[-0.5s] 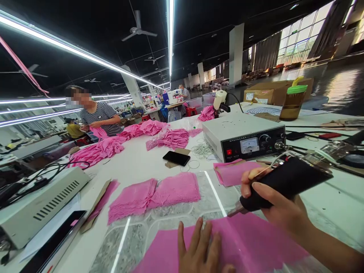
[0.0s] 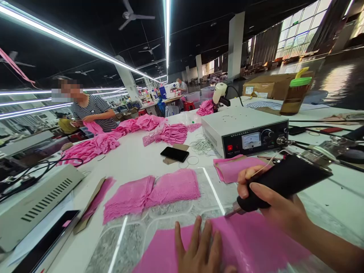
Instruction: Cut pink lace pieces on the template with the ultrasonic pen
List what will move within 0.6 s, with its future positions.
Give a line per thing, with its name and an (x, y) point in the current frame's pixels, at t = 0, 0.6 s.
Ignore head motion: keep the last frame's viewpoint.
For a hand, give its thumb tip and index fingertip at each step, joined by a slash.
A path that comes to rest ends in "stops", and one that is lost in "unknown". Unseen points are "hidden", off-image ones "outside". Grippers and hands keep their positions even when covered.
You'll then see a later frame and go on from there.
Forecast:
black ultrasonic pen: (283, 180) (291, 176)
right hand: (250, 182)/(250, 181) (256, 180)/(257, 178)

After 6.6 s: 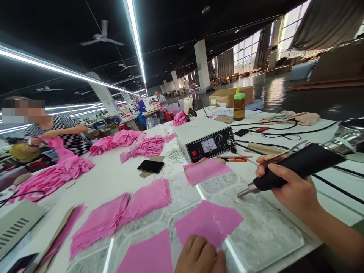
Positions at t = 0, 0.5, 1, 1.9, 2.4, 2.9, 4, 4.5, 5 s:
black ultrasonic pen: (299, 166) (249, 204) stops
pink lace piece: hidden (198, 233) (154, 266) outside outside (138, 272) (145, 207) (145, 211) (145, 211)
pink mesh piece: (148, 256) (148, 256) (148, 256) outside outside (151, 264) (154, 205) hidden hidden
pink mesh piece: hidden hidden hidden hidden hidden hidden hidden (140, 202) outside

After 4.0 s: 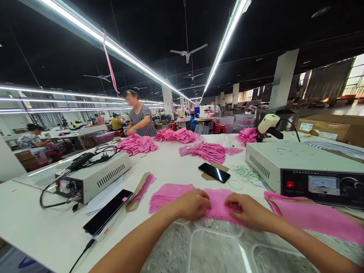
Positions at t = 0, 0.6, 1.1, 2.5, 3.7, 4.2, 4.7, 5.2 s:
pink mesh piece: hidden (221, 197) (208, 268) (250, 269) stops
pink lace piece: hidden hidden hidden (207, 203) (312, 267) outside outside outside
pink mesh piece: (316, 218) (316, 218) (316, 218) (316, 218) (316, 218) (316, 218) (316, 218) (295, 206)
left hand: (211, 213)/(214, 208) (208, 199)/(208, 194) (169, 266)/(182, 267) (202, 205)/(200, 196) outside/(273, 272) outside outside/(256, 258) (292, 223)/(287, 210)
right hand: (234, 212)/(227, 210) (237, 205)/(229, 208) unknown

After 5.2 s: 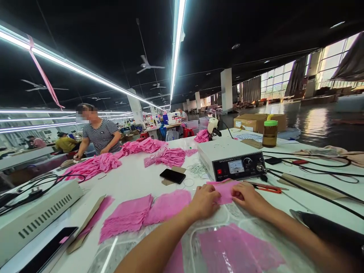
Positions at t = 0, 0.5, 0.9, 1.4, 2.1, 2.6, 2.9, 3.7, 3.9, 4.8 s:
pink mesh piece: (226, 190) (224, 193) (227, 191) (236, 202) (235, 209) (228, 204) (232, 243) (235, 249) (233, 249) (232, 248)
left hand: (222, 205)/(219, 196) (226, 207)/(218, 198) (225, 198)/(223, 196) (223, 198)/(225, 195) (225, 192)/(221, 187) (209, 201)/(210, 207) (216, 261)/(217, 272) (260, 266)/(263, 262) (259, 258)/(264, 263) (262, 257)/(268, 261)
right hand: (229, 196)/(230, 194) (229, 194)/(228, 191) (227, 192)/(226, 189) (228, 192)/(227, 190) (228, 195)/(231, 196) (242, 209)/(232, 208) (261, 240)/(244, 241) (285, 256)/(284, 257) (285, 255)/(290, 263) (287, 255)/(294, 265)

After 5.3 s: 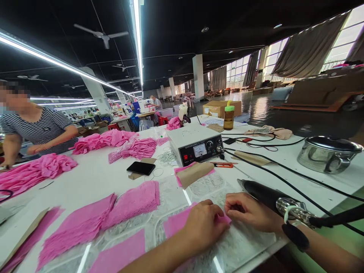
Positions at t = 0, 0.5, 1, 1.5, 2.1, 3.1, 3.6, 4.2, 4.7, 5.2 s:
pink mesh piece: (195, 222) (192, 220) (189, 218) stops
left hand: (222, 225)/(225, 223) (222, 218)/(226, 225) (217, 217)/(217, 228) (217, 218)/(217, 228) (215, 220)/(215, 228) (219, 221)/(227, 225) (219, 221)/(226, 224) (220, 222)/(227, 224) (218, 223)/(229, 225) (220, 222)/(228, 229)
right hand: (228, 213)/(232, 219) (223, 212)/(231, 217) (228, 217)/(228, 222) (227, 217)/(229, 222) (230, 220)/(231, 222) (230, 212)/(235, 222) (225, 218)/(227, 227) (223, 218)/(230, 227) (222, 218)/(231, 227) (226, 222)/(234, 226)

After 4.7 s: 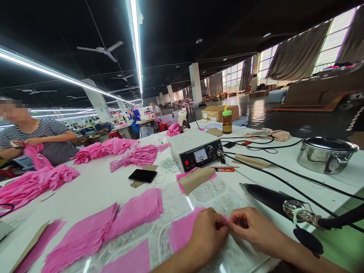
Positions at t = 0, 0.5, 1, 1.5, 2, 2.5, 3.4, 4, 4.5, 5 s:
pink mesh piece: (192, 226) (192, 226) (192, 225) (192, 225) (211, 230) (194, 241) (164, 221) (143, 224) (133, 227) outside
left hand: (223, 229)/(234, 231) (226, 229)/(234, 236) (224, 226)/(228, 238) (221, 229)/(224, 238) (210, 214)/(214, 219) (197, 207)/(199, 209) (141, 200)/(145, 201) (112, 215)/(120, 211) (98, 223)/(105, 218) outside
right hand: (227, 225)/(237, 234) (231, 228)/(239, 232) (229, 227)/(236, 234) (228, 225)/(237, 231) (230, 222)/(238, 228) (219, 220)/(216, 222) (202, 232)/(198, 220) (148, 243)/(149, 224) (151, 219)/(146, 222) outside

